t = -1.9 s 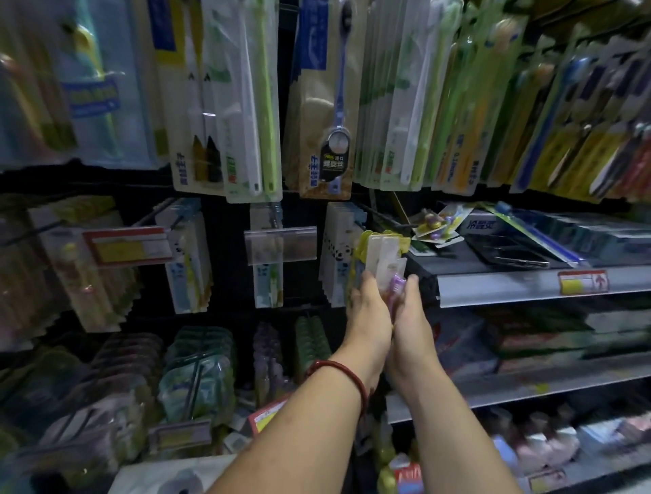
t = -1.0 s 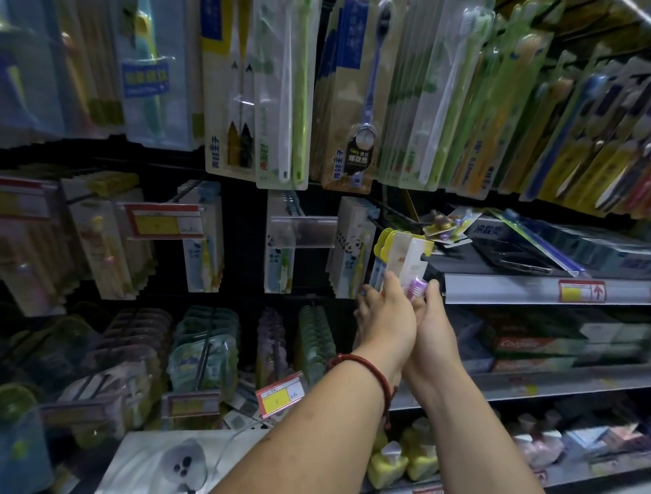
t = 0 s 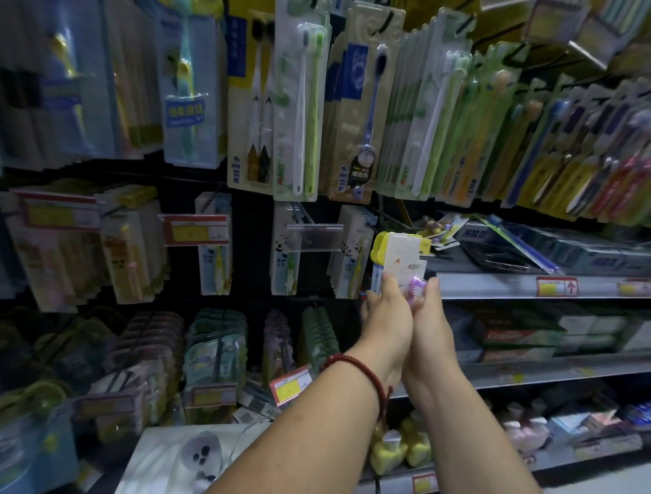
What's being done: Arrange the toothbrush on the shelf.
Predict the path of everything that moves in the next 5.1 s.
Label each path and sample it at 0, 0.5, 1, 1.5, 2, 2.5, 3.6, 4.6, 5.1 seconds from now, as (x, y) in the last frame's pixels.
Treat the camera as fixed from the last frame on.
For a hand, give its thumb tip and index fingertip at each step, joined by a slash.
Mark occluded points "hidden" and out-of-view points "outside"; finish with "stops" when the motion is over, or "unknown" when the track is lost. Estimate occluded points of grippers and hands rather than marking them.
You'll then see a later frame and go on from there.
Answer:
purple toothbrush in white and yellow cartoon pack: (415, 288) (269, 356) (86, 369) (29, 352) (40, 337) (127, 312) (146, 309) (131, 260) (110, 256)
pink toothbrush in blue pack with yellow top: hidden hidden (35, 328) outside outside (47, 327) (78, 319) outside outside
yellow toothbrush in white and yellow cartoon pack: hidden (239, 338) (90, 346) outside outside (2, 330) (38, 325) outside outside
left hand: (382, 269)/(387, 287) (239, 301)/(251, 333) (27, 309)/(103, 344) (11, 342)/(10, 334) outside (68, 326)/(51, 314) (98, 315)/(84, 305) (5, 335)/outside outside
right hand: (429, 273)/(387, 284) (288, 300)/(251, 323) (95, 347)/(63, 347) (37, 326)/(36, 327) (46, 315)/(46, 315) (138, 291)/(136, 287) (155, 289)/(158, 283) (133, 245)/(152, 252) outside

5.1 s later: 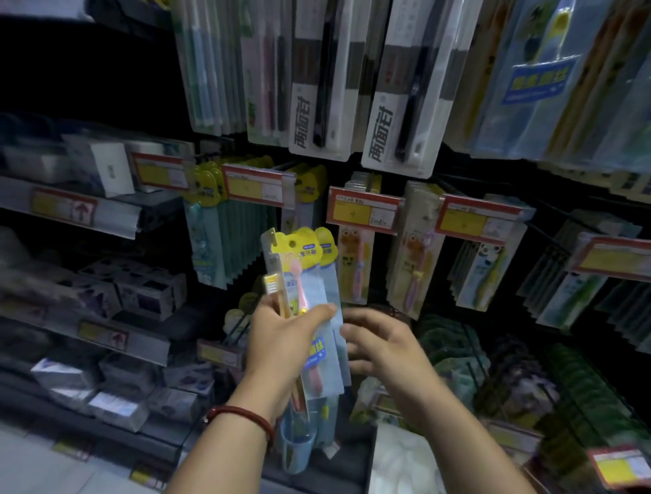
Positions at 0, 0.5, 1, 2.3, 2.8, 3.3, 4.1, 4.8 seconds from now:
green toothbrush in blue pack with yellow top: (332, 295) (299, 305) (271, 291) (260, 263) (263, 263) (263, 268) (282, 254) (288, 237)
pink toothbrush in blue pack with yellow top: (308, 314) (275, 317) (239, 316) (214, 319) (203, 318) (193, 318) (206, 316) (216, 320)
yellow toothbrush in white and yellow cartoon pack: (281, 311) (245, 310) (207, 310) (180, 317) (167, 318) (159, 319) (171, 315) (186, 316)
left hand: (331, 311)/(318, 304) (296, 309)/(286, 306) (261, 310)/(245, 302) (229, 311)/(211, 302) (218, 312)/(199, 301) (209, 312)/(191, 303) (223, 309)/(202, 300) (244, 306)/(215, 303)
right hand: (343, 328)/(334, 319) (307, 344)/(306, 340) (299, 316)/(288, 314) (284, 292)/(273, 285) (287, 289)/(278, 281) (283, 296)/(279, 290) (305, 275)/(299, 272) (240, 340)/(235, 337)

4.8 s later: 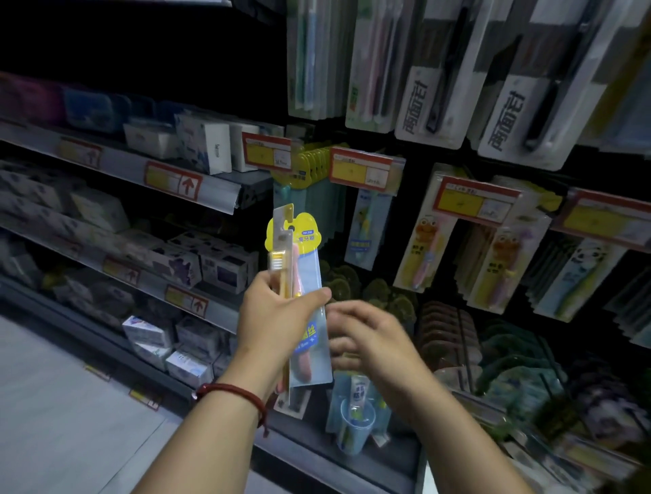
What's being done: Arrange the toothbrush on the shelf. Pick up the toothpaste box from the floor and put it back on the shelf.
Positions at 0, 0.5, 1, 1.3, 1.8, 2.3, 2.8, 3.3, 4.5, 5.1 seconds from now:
pink toothbrush in blue pack with yellow top: (306, 297) (328, 257) (365, 251) (371, 240) (370, 224) (370, 224) (370, 224) (370, 224) hidden hidden
yellow toothbrush in white and yellow cartoon pack: (283, 290) (279, 291) (280, 290) (287, 284) (317, 288) (377, 278) (422, 263) (437, 253) stops
left hand: (338, 287)/(303, 281) (332, 269)/(296, 280) (314, 281)/(296, 278) (325, 267)/(303, 273) (301, 255)/(321, 269) (362, 283)/(359, 272) (414, 272)/(412, 251) (426, 297)/(410, 263) outside outside
right hand: (329, 319)/(323, 316) (339, 296)/(338, 279) (371, 275)/(377, 260) (378, 260)/(382, 256) (370, 284)/(376, 281) (381, 298)/(378, 295) (430, 274)/(426, 265) (452, 298)/(464, 272) outside outside

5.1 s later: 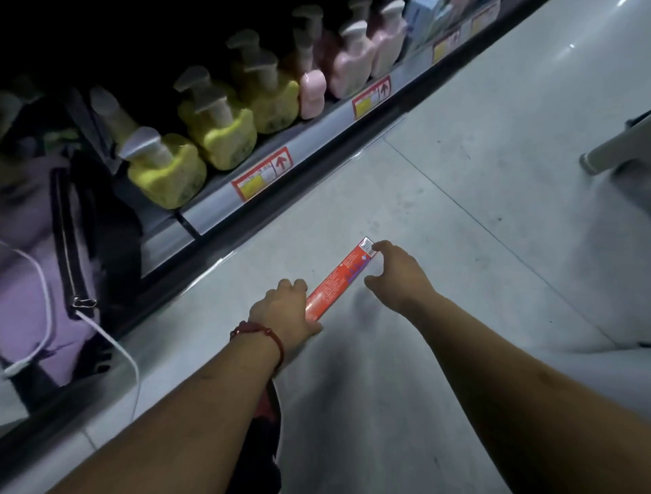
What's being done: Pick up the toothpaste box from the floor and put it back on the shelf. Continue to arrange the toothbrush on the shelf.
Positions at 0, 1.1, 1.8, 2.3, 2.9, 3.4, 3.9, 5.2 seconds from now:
red and blue toothpaste box: (336, 283) (156, 150) hidden hidden hidden hidden hidden hidden
left hand: (320, 322)/(305, 290) outside/(60, 201) unknown
right hand: (370, 277)/(372, 250) (384, 138)/(385, 93) unknown

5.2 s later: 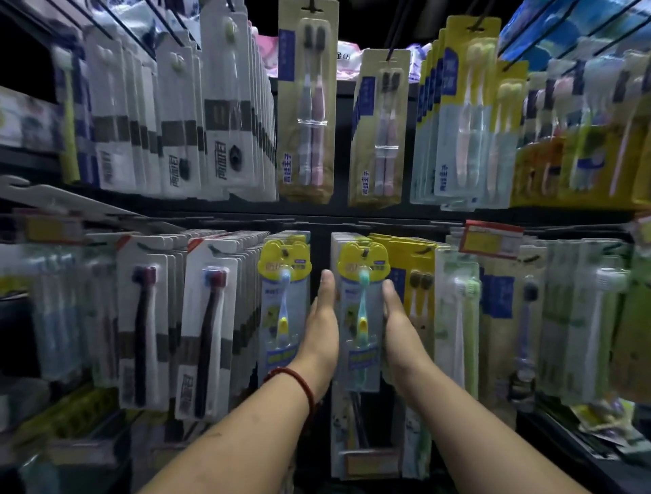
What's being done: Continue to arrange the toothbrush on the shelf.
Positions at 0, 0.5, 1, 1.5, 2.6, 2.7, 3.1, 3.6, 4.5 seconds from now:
bunch of toothbrush packs with teal brush in front: (361, 318) (362, 321) (369, 328) (376, 334) (378, 444) outside outside outside outside
left hand: (329, 263)/(341, 274) (339, 271)/(383, 291) (339, 273)/(388, 292) (348, 268)/(401, 295) (331, 385)/(424, 416) (285, 489)/outside outside outside outside
right hand: (384, 271)/(360, 291) (382, 277)/(347, 301) (384, 277)/(347, 298) (393, 273)/(348, 299) (412, 394)/(349, 410) outside/(337, 481) outside outside outside

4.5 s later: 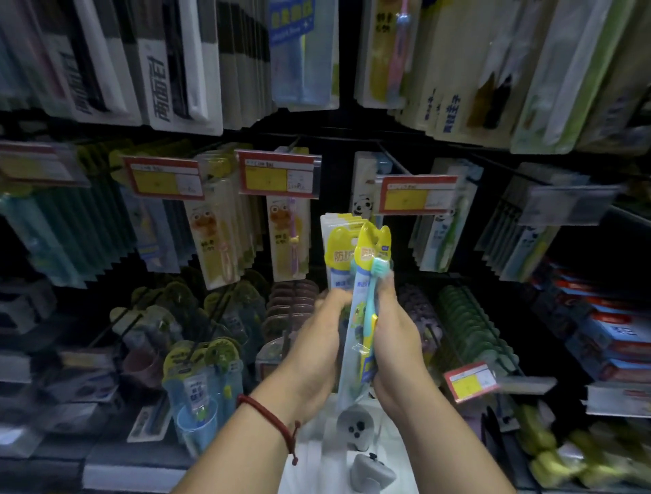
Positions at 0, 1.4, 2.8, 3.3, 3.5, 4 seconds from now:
bunch of toothbrush packs with teal brush in front: (346, 304) (307, 330) (142, 359) (40, 338) (5, 325) outside
teal toothbrush in blue pack with yellow frog top: hidden (360, 329) (231, 347) (212, 326) (140, 301) (94, 259)
orange toothbrush in white and yellow cartoon pack: hidden hidden (234, 447) (109, 408) (85, 392) (59, 396)
left hand: (362, 293)/(374, 306) (357, 331)/(341, 310) (182, 338)/(177, 329) (84, 329)/(77, 313) (51, 317)/(46, 301) (20, 323)/outside
right hand: (380, 269)/(344, 290) (351, 312)/(357, 308) (227, 313)/(228, 325) (202, 314)/(214, 299) (136, 284)/(144, 274) (78, 233)/(100, 224)

